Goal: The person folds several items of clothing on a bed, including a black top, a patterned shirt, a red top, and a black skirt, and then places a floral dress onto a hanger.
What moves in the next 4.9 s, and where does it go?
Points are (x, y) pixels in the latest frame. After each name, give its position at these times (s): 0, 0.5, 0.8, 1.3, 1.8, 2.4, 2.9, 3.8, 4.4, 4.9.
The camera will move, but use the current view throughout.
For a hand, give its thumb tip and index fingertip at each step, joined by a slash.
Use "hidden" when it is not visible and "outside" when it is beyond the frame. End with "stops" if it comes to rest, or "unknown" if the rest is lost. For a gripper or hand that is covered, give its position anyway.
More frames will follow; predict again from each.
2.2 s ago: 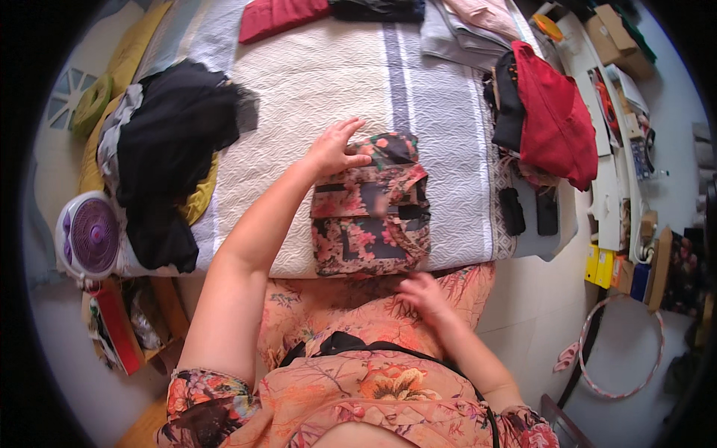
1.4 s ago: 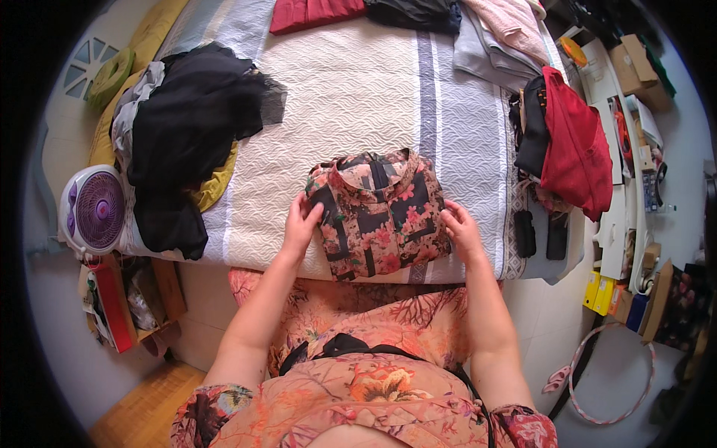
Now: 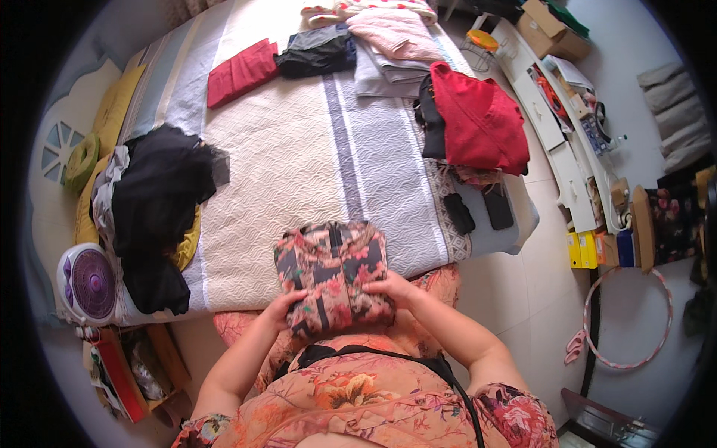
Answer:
black and pink floral shirt: (333, 278) (446, 132) (489, 86) (474, 119) (478, 116) (480, 108) stops
black tulle skirt: (166, 185) (166, 185) (166, 185) (166, 185) (166, 185) (166, 185) (166, 192) (319, 234) (320, 231) (325, 242)
left hand: (305, 292)/(320, 290) (404, 120)/(410, 108) (458, 77)/(471, 88) (418, 149)/(413, 146) (318, 250)/(322, 247) (306, 264)/(305, 256) (160, 227)/(136, 218) (276, 294)/(278, 289) (354, 317)/(352, 298) (320, 300)/(320, 272)
right hand: (364, 289)/(357, 276) (499, 147)/(487, 126) (534, 112)/(526, 94) (514, 127)/(528, 115) (463, 134)/(477, 108) (459, 117)/(463, 95) (367, 256)/(360, 209) (376, 232)/(377, 213) (331, 279)/(338, 255) (352, 288)/(342, 276)

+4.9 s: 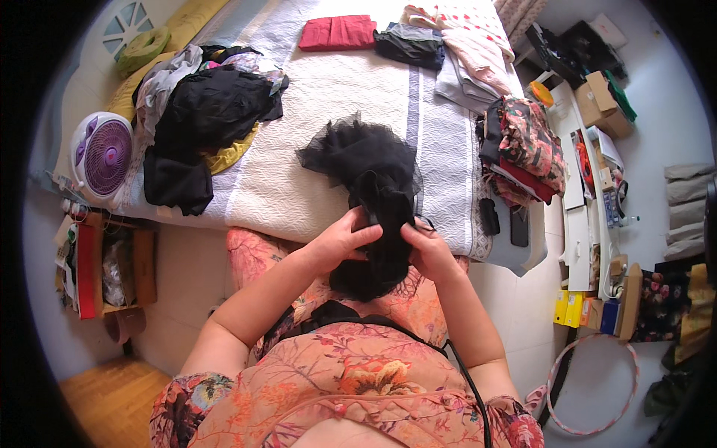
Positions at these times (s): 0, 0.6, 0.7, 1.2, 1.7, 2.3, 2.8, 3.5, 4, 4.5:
black tulle skirt: (373, 196) (381, 201) (383, 202) (389, 165) (380, 120) outside (343, 97) (373, 39) (376, 17) (359, 136)
left hand: (377, 225)/(375, 208) (291, 207)/(293, 199) (282, 214)/(284, 199) (267, 112)/(271, 89) (283, 60)/(283, 63) unknown
right hand: (403, 229)/(393, 219) (474, 230)/(476, 205) (481, 236)/(473, 212) (544, 112)/(528, 92) (460, 23)/(455, 14) outside (455, 199)/(445, 189) outside (516, 99)/(503, 57) (430, 239)/(424, 223)

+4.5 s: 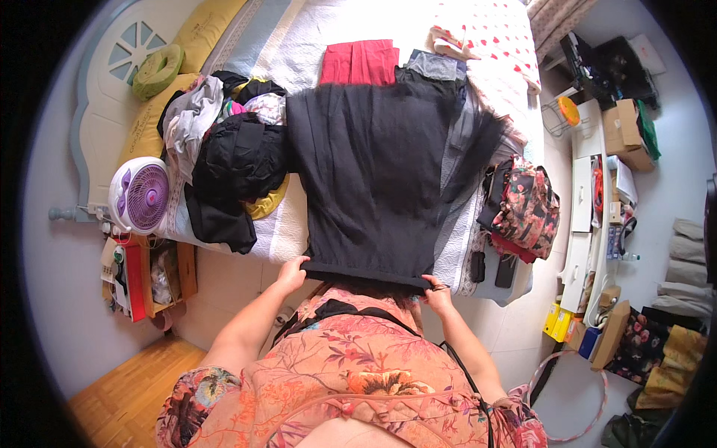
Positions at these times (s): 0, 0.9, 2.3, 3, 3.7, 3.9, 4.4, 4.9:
black tulle skirt: (379, 185) (376, 150) (483, 43) (431, 23) (377, 82) (457, 87) (447, 106) (344, 22)
left hand: (302, 271)/(308, 258) (360, 230)/(370, 207) unknown
right hand: (425, 286)/(422, 273) (368, 221)/(379, 185) unknown

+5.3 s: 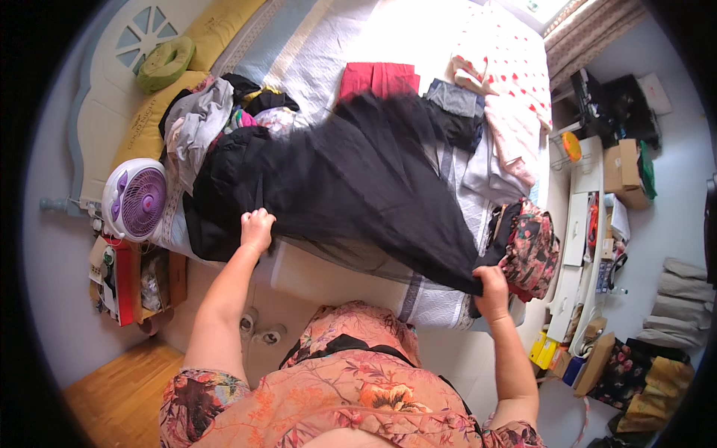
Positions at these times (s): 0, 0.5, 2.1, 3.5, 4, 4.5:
black tulle skirt: (370, 190) (378, 217) (369, 208) (367, 208) (366, 207) (369, 213)
left hand: (265, 226)/(271, 222) (280, 193)/(283, 191) (346, 238)/(340, 226) (356, 235)/(370, 239) (369, 243)/(363, 240) (362, 273)/(350, 256)
right hand: (482, 286)/(479, 275) (434, 333)/(431, 323) (373, 183)/(374, 168) (416, 231)/(404, 226) (411, 242)/(411, 240) (406, 261)/(407, 255)

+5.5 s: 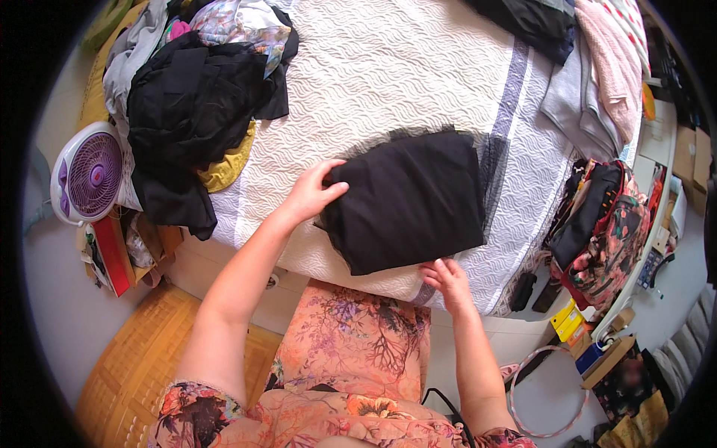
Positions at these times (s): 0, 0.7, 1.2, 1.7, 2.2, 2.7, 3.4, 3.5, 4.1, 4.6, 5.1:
black tulle skirt: (412, 202) (396, 108) hidden outside stops
pale blue floral dress: (243, 28) (243, 28) (243, 28) (243, 28) (243, 53) (348, 103) (370, 135) (379, 155) (442, 286) (476, 334) hidden
left hand: (340, 185)/(337, 162) (302, 171)/(287, 146) (299, 156)/(300, 160) (305, 154)/(307, 163) (304, 150)/(303, 149) (299, 182)/(284, 161) (375, 187)/(379, 162) (366, 208)/(369, 195) (423, 400)/(419, 394) (495, 413)/(496, 401) unknown
right hand: (439, 259)/(433, 255) (435, 105)/(433, 95) unknown

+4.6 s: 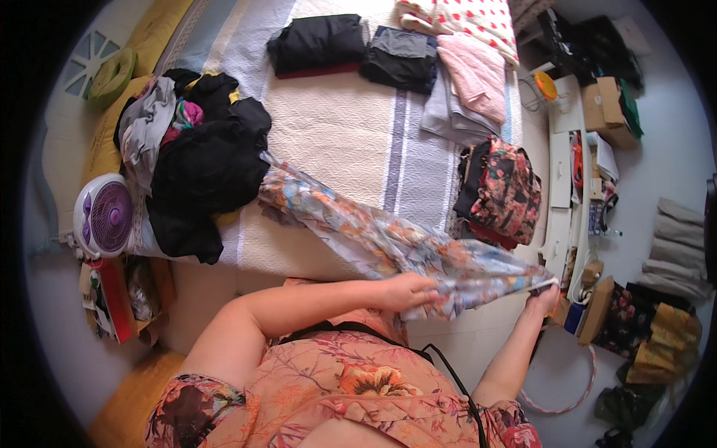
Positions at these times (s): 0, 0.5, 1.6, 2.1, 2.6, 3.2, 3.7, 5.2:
pale blue floral dress: (398, 246) (376, 172) (240, 244) (308, 252) (352, 210) (345, 206) (383, 208) (339, 158)
left hand: (437, 298)/(439, 298) (297, 141)/(321, 146) (260, 251)/(270, 228) (336, 298)/(344, 266) (295, 200)/(332, 204) (242, 178)/(266, 162) (214, 134)/(244, 100) (287, 252)/(283, 250)
right hand: (554, 276)/(549, 270) (598, 220)/(584, 173) (337, 223)/(332, 221) (353, 186)/(341, 175) (440, 207)/(400, 202) (467, 211)/(443, 181) (559, 238)/(543, 169) (405, 248)/(405, 244)

